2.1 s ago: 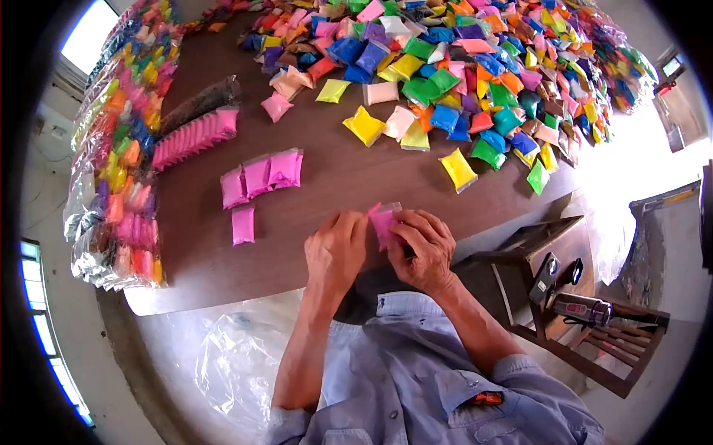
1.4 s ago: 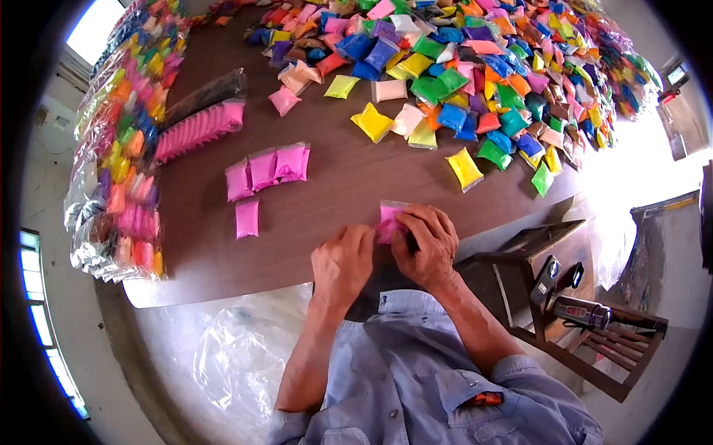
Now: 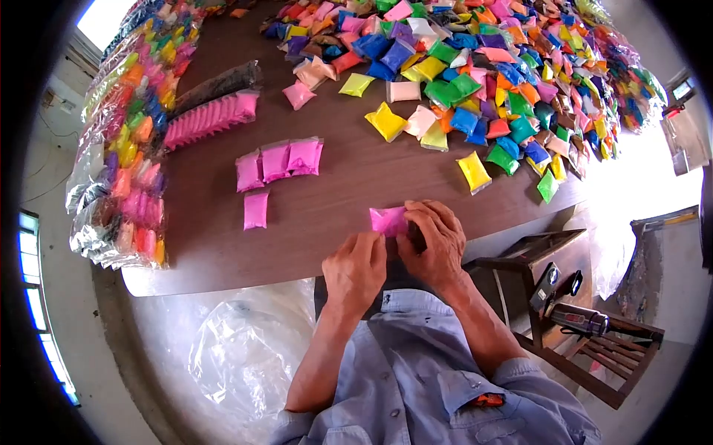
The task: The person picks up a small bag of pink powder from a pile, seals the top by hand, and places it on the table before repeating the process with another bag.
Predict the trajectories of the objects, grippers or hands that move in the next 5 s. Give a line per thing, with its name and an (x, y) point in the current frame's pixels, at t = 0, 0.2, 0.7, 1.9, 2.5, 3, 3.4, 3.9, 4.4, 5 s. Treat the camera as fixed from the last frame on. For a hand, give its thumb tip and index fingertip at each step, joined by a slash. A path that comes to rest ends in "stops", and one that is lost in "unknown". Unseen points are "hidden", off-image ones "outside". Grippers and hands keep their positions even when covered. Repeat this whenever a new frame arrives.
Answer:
small pink powder bag: (389, 221) (387, 225) (384, 221) (406, 228) (405, 233) (406, 235) (412, 234) (408, 235) (406, 234) (372, 231)
pink plastic knife tool: (377, 226) (382, 228) hidden hidden hidden hidden (419, 226) (414, 227) (377, 226) (207, 242)
left hand: (379, 238)/(376, 239) (384, 248)/(382, 249) (374, 247)/(373, 248) (399, 249)/(397, 250) (394, 244)/(391, 244) (383, 240)/(380, 240) (405, 235)/(402, 238) (401, 233)/(397, 235) (371, 235)/(368, 244) (206, 253)/(205, 254)
right hand: (406, 231)/(411, 216) (402, 238)/(408, 219) (399, 238)/(408, 220) (425, 237)/(424, 233) (426, 239)/(429, 235) (425, 240)/(428, 239) (425, 243)/(431, 241) (424, 241)/(431, 241) (425, 241)/(431, 242) (383, 240)/(380, 226)

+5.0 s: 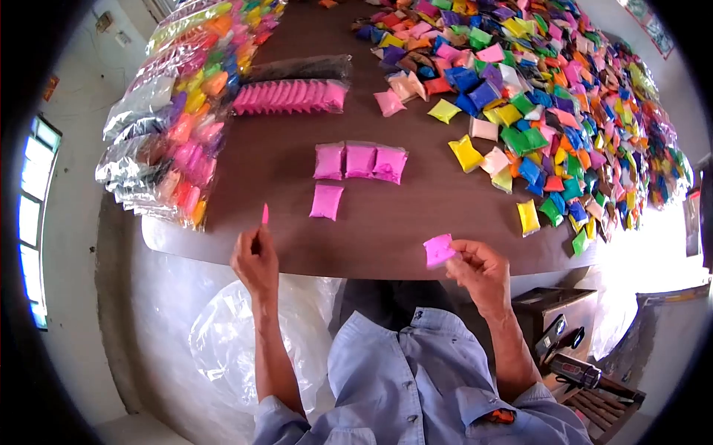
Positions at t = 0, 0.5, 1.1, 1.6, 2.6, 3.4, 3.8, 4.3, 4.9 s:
small pink powder bag: (439, 249) (417, 224) (361, 209) stops
small pink powder bag: (574, 166) (574, 166) (574, 166) (574, 166) (574, 166) (543, 193) (482, 210) (430, 237) (401, 240)
left hand: (261, 229)/(259, 230) (256, 220)/(254, 222) (254, 219)/(252, 221) (252, 223)/(253, 222) (278, 207)/(266, 203) (252, 220)/(250, 218) (261, 219)/(259, 219) (296, 235)/(286, 234) (428, 244)/(420, 247)
right hand: (453, 259)/(452, 247) (429, 221)/(430, 215) (371, 225)/(370, 202) (361, 223)/(362, 205) (599, 176)/(610, 165) (590, 194)/(586, 192) (526, 205)/(520, 206) (451, 236)/(451, 231) (451, 240)/(451, 230)

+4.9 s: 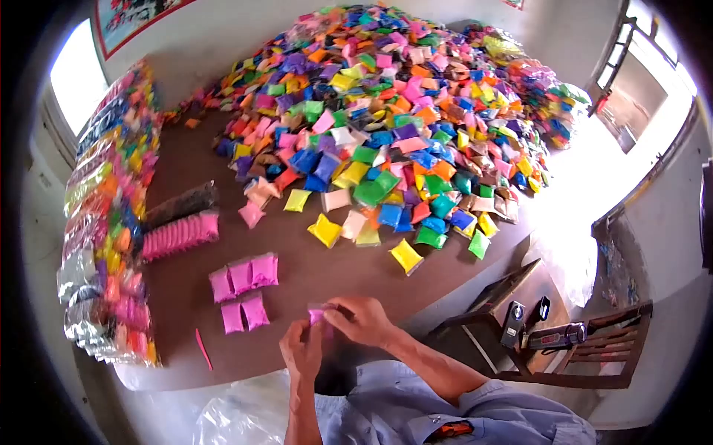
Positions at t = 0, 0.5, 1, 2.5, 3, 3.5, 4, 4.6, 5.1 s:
small pink powder bag: (320, 318) (324, 321) (329, 304) (326, 307) (330, 315) (332, 311) (330, 306) (332, 303) (329, 308)
left hand: (315, 324)/(312, 327) (317, 316)/(317, 323) (322, 307)/(325, 320) (324, 313)/(323, 318) (320, 310)/(321, 317) (329, 310)/(325, 317) (330, 311)/(328, 322) (330, 310)/(328, 319) (324, 306)/(321, 311)
right hand: (329, 314)/(328, 305) (332, 321)/(335, 313) (338, 308)/(336, 305) (334, 310)/(339, 310) (336, 310)/(337, 309) (343, 302)/(337, 301) (341, 301)/(341, 302) stops

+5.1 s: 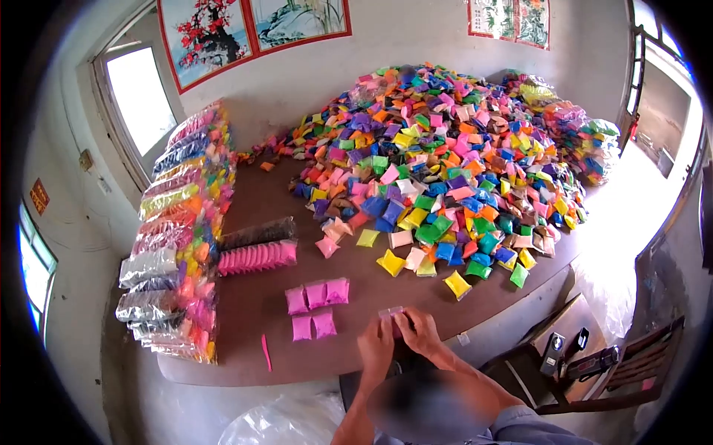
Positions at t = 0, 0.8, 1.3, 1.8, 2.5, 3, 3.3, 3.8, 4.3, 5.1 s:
small pink powder bag: (391, 320) (388, 250) (386, 244) (385, 241) (386, 241) (384, 243) (385, 246) (386, 250) (384, 252) (387, 245)
left hand: (387, 317)/(383, 324) (384, 250)/(390, 258) (382, 245)/(386, 256) (381, 247)/(384, 261) (382, 245)/(386, 256) (378, 241)/(383, 250) (379, 246)/(378, 255) (376, 246)/(378, 252) (376, 245)/(378, 250) (381, 243)/(385, 253)
right hand: (398, 316)/(400, 313) (393, 244)/(394, 250) (393, 240)/(392, 245) (393, 234)/(390, 241) (392, 237)/(390, 244) (391, 238)/(389, 242) (389, 239)/(387, 244) (389, 241)/(388, 246) (386, 242)/(386, 246) (392, 237)/(393, 245)

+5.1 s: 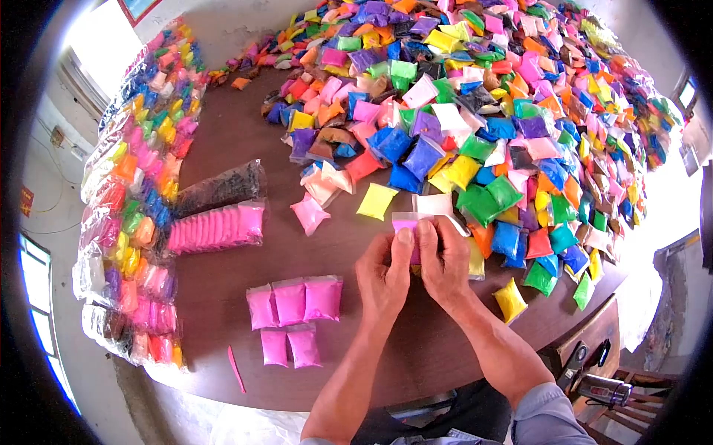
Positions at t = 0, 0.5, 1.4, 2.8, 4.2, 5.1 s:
small pink powder bag: (411, 234) (410, 231) (424, 224) (418, 220) (409, 234) (419, 253)
left hand: (402, 231)/(406, 244) (403, 232)/(402, 245) (408, 234)/(411, 246) (410, 232)/(412, 249) (406, 231)/(406, 235) (401, 265)/(409, 267)
right hand: (423, 222)/(422, 232) (423, 223)/(421, 228) (434, 218)/(432, 220) (438, 215)/(432, 220) (425, 222)/(420, 230) (431, 252)/(428, 239)

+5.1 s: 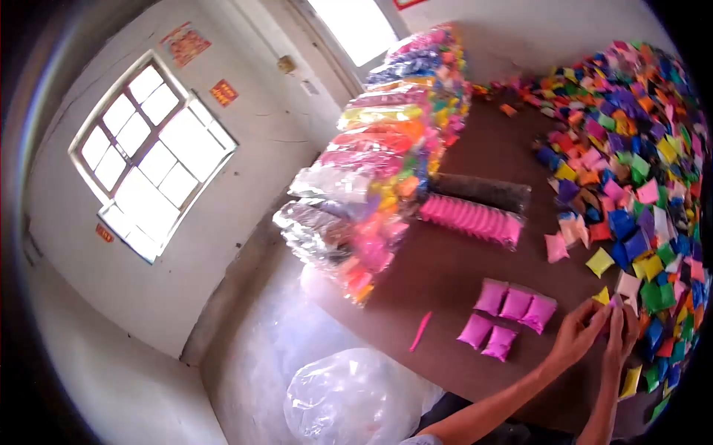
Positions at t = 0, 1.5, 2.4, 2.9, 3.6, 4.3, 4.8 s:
small pink powder bag: (614, 309) (449, 418) (545, 430) (580, 392) (581, 388) (572, 395) (563, 401)
left hand: (605, 310)/(605, 315) (437, 413)/(447, 413) (540, 431)/(540, 422) (570, 398)/(563, 393) (567, 397)/(564, 394) (563, 395)/(563, 388) (560, 394)/(558, 389)
right hand: (619, 312)/(619, 304) (466, 413)/(466, 407) (563, 431)/(559, 424) (588, 396)/(588, 391) (591, 394)/(594, 384) (576, 395)/(577, 388) (575, 397)/(574, 392)

